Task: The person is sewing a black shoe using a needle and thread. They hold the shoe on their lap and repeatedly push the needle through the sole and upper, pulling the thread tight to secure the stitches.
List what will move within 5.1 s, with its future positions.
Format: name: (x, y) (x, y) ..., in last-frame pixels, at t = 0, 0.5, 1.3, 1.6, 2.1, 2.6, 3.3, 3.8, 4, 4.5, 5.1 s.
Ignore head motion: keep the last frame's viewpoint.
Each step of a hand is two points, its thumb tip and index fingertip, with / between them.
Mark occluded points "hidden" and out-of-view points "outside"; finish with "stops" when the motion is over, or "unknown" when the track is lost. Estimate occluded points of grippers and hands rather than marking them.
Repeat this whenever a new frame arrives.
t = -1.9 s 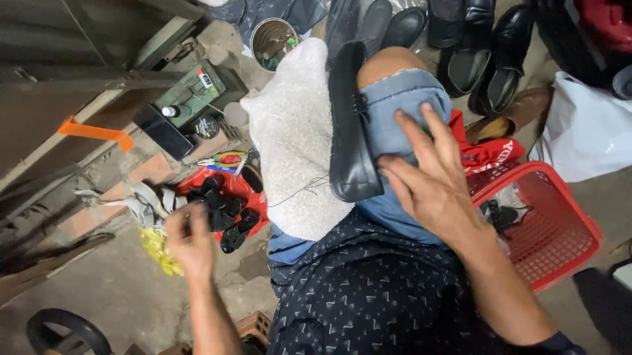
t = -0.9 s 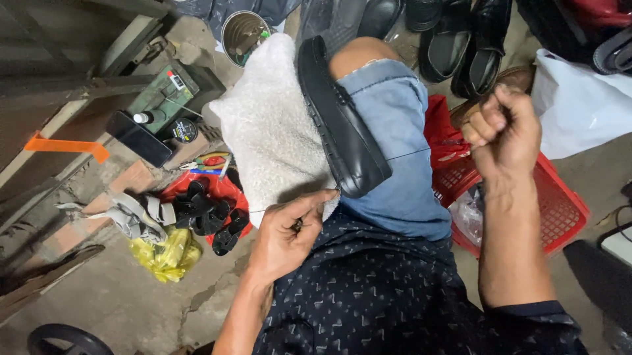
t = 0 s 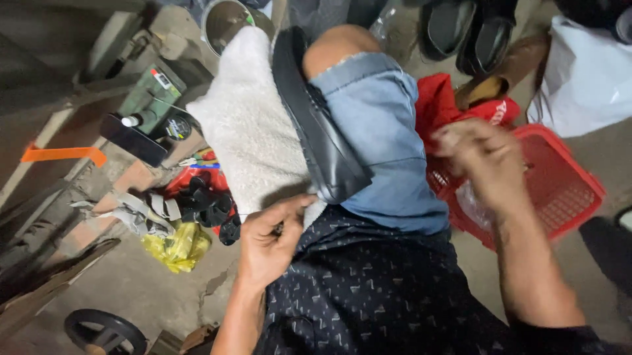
black leather loafer: (319, 118) (284, 100) (287, 83) (289, 88) (292, 88) (295, 71) (292, 77) (293, 72) (293, 70) (275, 118) (282, 114)
stitching awl needle: (278, 229) (260, 202) (277, 178) (278, 178) (274, 171) (286, 158) (283, 159) hidden hidden hidden hidden
black thread: (395, 161) (348, 159) (262, 157) (262, 157) (262, 157) (262, 157) (262, 157) (261, 164) (261, 166) (260, 174) (333, 177)
left hand: (301, 215)/(313, 202) (260, 211)/(262, 191) (265, 216)/(267, 186) (261, 216)/(267, 186) (255, 202)/(265, 175) (259, 193)/(282, 157) (260, 192)/(276, 160) (273, 172)/(297, 154) (274, 165)/(290, 151) (226, 202)/(235, 191) (232, 201)/(236, 198)
right hand: (445, 144)/(437, 138) (321, 174)/(315, 157) (317, 169)/(311, 140) (313, 170)/(310, 147) (301, 174)/(298, 165) (304, 161)/(304, 152) (306, 166)/(298, 143) (312, 161)/(298, 126) (308, 161)/(296, 127) (409, 129)/(422, 137) (389, 183)/(376, 185)

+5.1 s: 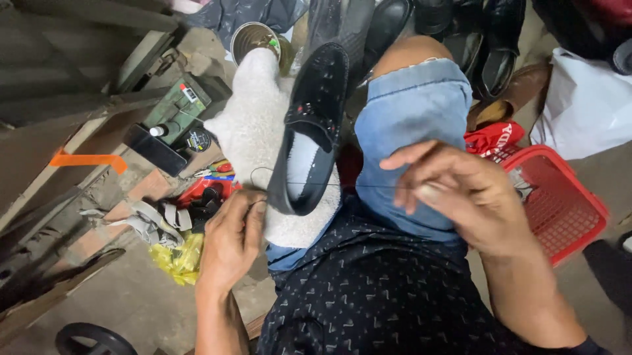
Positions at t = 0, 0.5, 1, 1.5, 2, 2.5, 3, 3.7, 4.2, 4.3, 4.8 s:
black leather loafer: (311, 126) (315, 127) (324, 124) (326, 121) (323, 127) (339, 136) stops
stitching awl needle: hidden hidden hidden hidden (288, 194) (264, 211) (267, 224) (246, 308) (260, 272) (263, 265) (276, 231)
black thread: (360, 185) (264, 171) (271, 167) (270, 167) (277, 170) (289, 185) (382, 180) (292, 228) (301, 187) (298, 185) (286, 188)
left hand: (260, 206)/(263, 204) (271, 200)/(274, 207) (279, 190)/(282, 192) (282, 186)/(280, 192) (306, 205)/(280, 201) (290, 219)/(263, 222) (291, 219)/(284, 207) (268, 283)/(258, 308) (314, 203)/(304, 210) (305, 200)/(299, 195) (289, 211)/(292, 206)
right hand: (420, 190)/(408, 191) (315, 175)/(302, 170) (322, 177)/(309, 171) (327, 172)/(313, 165) (336, 172)/(342, 182) (376, 145)/(383, 143) (451, 186)/(447, 206) (360, 154)/(367, 169) (550, 105)/(555, 138) (512, 115)/(515, 132) (378, 182)/(368, 167)

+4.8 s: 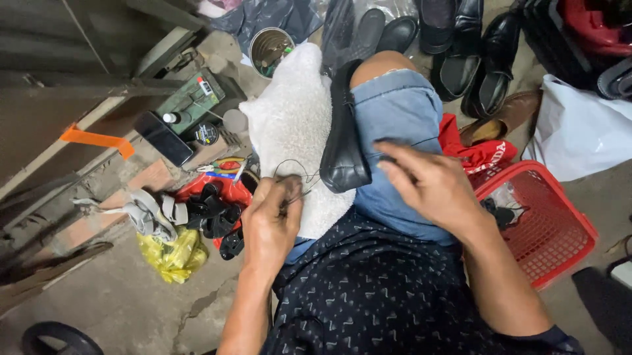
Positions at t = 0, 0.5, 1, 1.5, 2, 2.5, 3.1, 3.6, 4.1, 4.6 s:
black leather loafer: (344, 130) (344, 133) (354, 136) (346, 137) (357, 129) (360, 123) (341, 116) (343, 101) (340, 98) (337, 102)
stitching awl needle: (284, 207) (295, 215) (303, 216) (311, 216) (319, 217) (324, 202) (285, 201) (318, 168) (319, 163) (310, 166)
black thread: (296, 170) (313, 185) (305, 192) (298, 200) (412, 153) (295, 184) (303, 160) (311, 138) stops
left hand: (299, 189)/(302, 184) (320, 206)/(321, 203) (193, 272)/(189, 284) (289, 208)/(280, 186) (335, 194)/(346, 182) (342, 186)/(354, 177) (302, 180)/(307, 164) (303, 205)/(302, 175) (299, 196)/(308, 169) (291, 201)/(301, 174)
right hand: (386, 166)/(377, 152) (378, 173)/(392, 182) (402, 163)/(418, 176) (484, 153)/(462, 176) (475, 101)/(463, 118) (459, 116)/(449, 128) (350, 165)/(350, 155) (355, 163)/(351, 150) (348, 163)/(342, 151) (338, 169)/(331, 156)

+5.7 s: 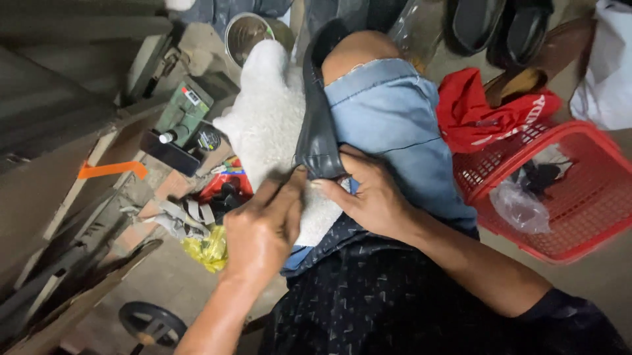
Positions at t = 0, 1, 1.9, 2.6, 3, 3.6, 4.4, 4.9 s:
black leather loafer: (319, 106) (296, 144) (300, 142) (305, 146) (304, 144) (312, 145) (316, 156) (313, 161)
stitching awl needle: hidden hidden hidden hidden (277, 207) (280, 207) (244, 239) (252, 250)
black thread: (260, 210) (260, 210) (281, 221) (263, 189) hidden hidden (282, 204) (285, 227)
left hand: (296, 191)/(310, 175) (245, 222)/(250, 214) (252, 225)/(259, 216) (265, 211)/(271, 205) (295, 215)/(273, 221) (300, 214)/(272, 216) (273, 240)/(241, 239) (253, 258)/(278, 237)
right hand: (317, 180)/(316, 174) (493, 124)/(527, 86) (330, 255)/(318, 250) (312, 179)/(306, 177) (324, 185)/(322, 189) (331, 192)/(334, 199) (338, 185)/(347, 190) (393, 189)/(396, 195)

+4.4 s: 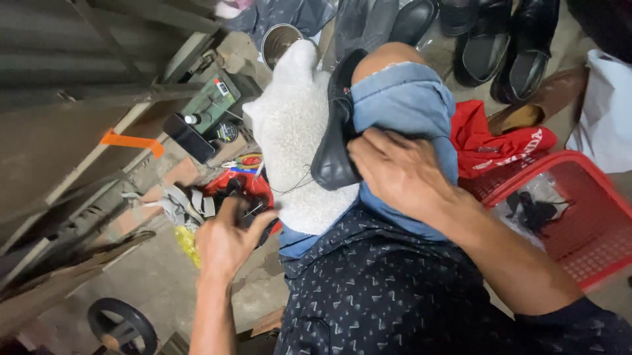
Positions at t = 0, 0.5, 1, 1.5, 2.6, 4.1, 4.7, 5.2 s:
black leather loafer: (339, 123) (336, 128) (336, 128) (336, 128) (346, 126) (362, 120) (353, 119) (333, 88)
stitching awl needle: (252, 212) (263, 209) (297, 206) (257, 292) (242, 269) hidden (303, 203) (262, 159)
black thread: (293, 185) (305, 183) (309, 176) (307, 210) (316, 200) (420, 150) (345, 151) (289, 151)
left hand: (280, 216)/(248, 213) (265, 211)/(288, 206) (320, 195)/(321, 194) (284, 267)/(265, 292) (272, 265)/(271, 266) (342, 196)/(349, 182) (316, 183)/(328, 172) (274, 182)/(265, 159)
right hand: (355, 154)/(361, 163) (406, 155)/(408, 163) (412, 152)/(406, 164) (364, 138)/(364, 150) (378, 169)/(377, 155) (477, 90)/(479, 116) (347, 182)/(349, 156) (323, 147)/(323, 133)

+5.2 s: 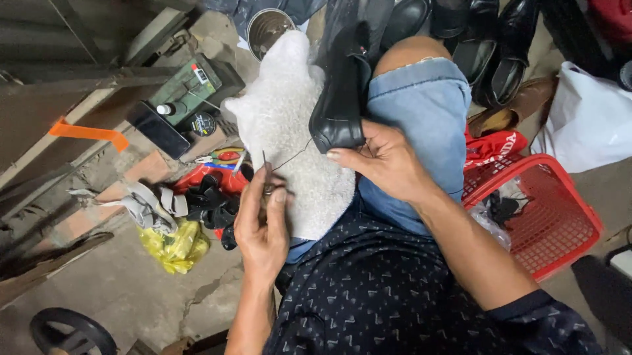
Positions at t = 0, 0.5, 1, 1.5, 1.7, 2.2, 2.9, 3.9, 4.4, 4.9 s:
black leather loafer: (340, 89) (343, 84) (343, 82) (353, 84) (357, 75) (341, 102) (335, 107) (344, 111) (349, 115) (354, 130)
stitching awl needle: (266, 166) (312, 149) (310, 154) (319, 143) (309, 152) (282, 177) hidden hidden (295, 179) (251, 219)
black thread: (291, 158) (291, 158) (291, 158) (333, 156) (351, 156) (401, 154) (333, 163) hidden hidden (296, 193)
left hand: (278, 191)/(269, 166) (300, 183)/(308, 160) (296, 191)/(302, 163) (304, 183)/(318, 143) (323, 162)/(323, 136) (281, 186)/(283, 175) (271, 186)/(276, 185) (299, 171)/(287, 182) (304, 178)/(296, 184) (271, 221)/(252, 225)
right hand: (330, 153)/(330, 137) (333, 149)/(332, 130) (331, 149)/(330, 140) (337, 145)/(348, 148) (340, 144)/(342, 143) (451, 130)/(457, 145) (397, 204)/(386, 198) (332, 167)/(310, 151) (350, 144)/(344, 153) (388, 139)/(378, 134)

